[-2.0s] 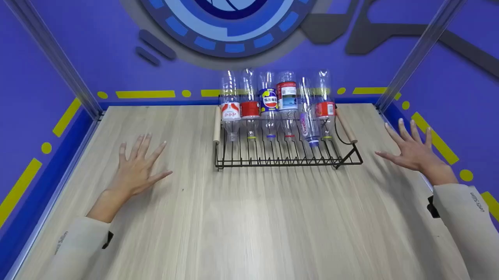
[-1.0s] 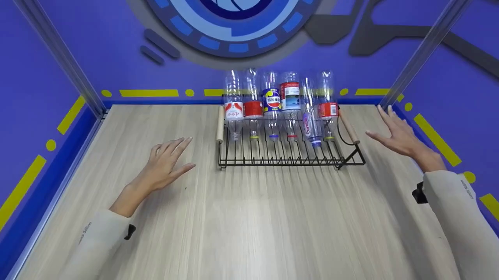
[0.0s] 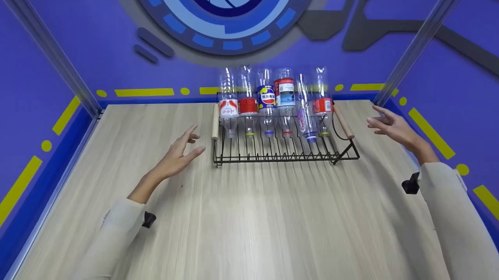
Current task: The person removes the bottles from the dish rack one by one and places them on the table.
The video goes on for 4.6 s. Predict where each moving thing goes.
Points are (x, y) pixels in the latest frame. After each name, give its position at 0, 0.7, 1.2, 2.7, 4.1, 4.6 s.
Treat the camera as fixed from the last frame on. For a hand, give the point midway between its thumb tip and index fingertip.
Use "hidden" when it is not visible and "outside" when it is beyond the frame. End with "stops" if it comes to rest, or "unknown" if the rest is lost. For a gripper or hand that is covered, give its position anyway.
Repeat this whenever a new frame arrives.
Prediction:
clear Coca-Cola bottle with red label: (322, 101) (322, 101) (322, 101) (321, 100) (331, 84) (338, 81)
left hand: (204, 140) (214, 135) (218, 138) stops
right hand: (373, 117) (361, 109) (347, 103) (325, 103) (335, 89) (342, 87)

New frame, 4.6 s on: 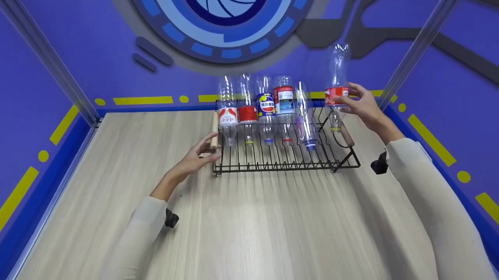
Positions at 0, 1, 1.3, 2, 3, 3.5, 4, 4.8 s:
clear Coca-Cola bottle with red label: (337, 89) (288, 133) (284, 147) (282, 152) (275, 160) (266, 156) (243, 125) (192, 97)
left hand: (220, 148) (221, 147) (221, 146) (228, 143) (254, 166) (246, 162) (226, 142) (195, 127)
right hand: (342, 95) (299, 134) (294, 146) (293, 152) (290, 157) (309, 139) (341, 129) (347, 136)

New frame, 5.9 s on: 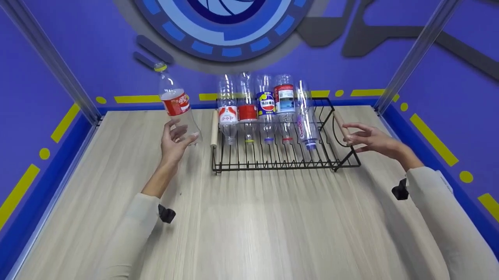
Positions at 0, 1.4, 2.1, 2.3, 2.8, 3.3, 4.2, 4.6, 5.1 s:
clear Coca-Cola bottle with red label: (179, 109) (196, 118) (203, 118) stops
left hand: (192, 130) (202, 134) (206, 134) (207, 135) (196, 137) (215, 140) (220, 149) stops
right hand: (347, 134) (348, 135) (348, 134) (348, 135) (347, 135) (348, 135) (348, 135) (347, 130) (335, 115)

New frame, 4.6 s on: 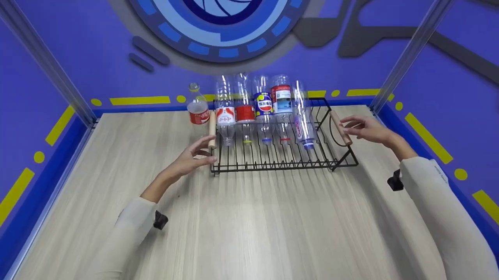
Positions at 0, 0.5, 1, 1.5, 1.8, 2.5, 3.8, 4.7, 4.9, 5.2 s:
clear Ganten water bottle with purple neck: (302, 117) (302, 117) (302, 117) (304, 116) (303, 116) (311, 113) (299, 96) (276, 138) (275, 141) (271, 144)
left hand: (218, 151) (219, 150) (218, 150) (218, 150) (218, 150) (218, 150) (218, 150) (219, 150) (217, 146) (229, 146)
right hand: (344, 130) (332, 115) (314, 115) (309, 117) (307, 121) (315, 119) (310, 107) (296, 137) (295, 141) (291, 144)

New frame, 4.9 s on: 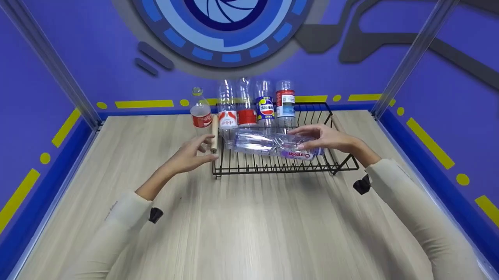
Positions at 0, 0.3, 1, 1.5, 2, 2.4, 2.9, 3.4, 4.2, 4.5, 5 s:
clear Ganten water bottle with purple neck: (276, 145) (272, 148) (267, 161) (267, 161) (255, 157) (243, 148) (217, 130) (198, 117) (175, 115) (174, 119) (170, 130)
left hand: (219, 149) (231, 149) (252, 166) (252, 167) (237, 166) (224, 159) (204, 150) (193, 144) (181, 137) (180, 138) (176, 144)
right hand: (296, 144) (292, 147) (286, 158) (290, 157) (322, 135) (336, 134) (344, 134) (344, 140) stops

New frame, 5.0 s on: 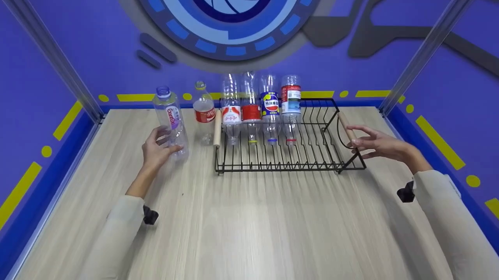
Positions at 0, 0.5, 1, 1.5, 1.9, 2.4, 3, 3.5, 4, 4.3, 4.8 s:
clear Ganten water bottle with purple neck: (172, 125) (176, 122) (181, 118) (184, 117) stops
left hand: (178, 139) (182, 137) (185, 132) (189, 132) (189, 132) (185, 141) (212, 141) (223, 144) stops
right hand: (352, 137) (352, 138) (351, 138) (352, 138) (352, 138) (353, 137) (352, 138) (352, 137) (353, 137) (359, 129) (348, 107)

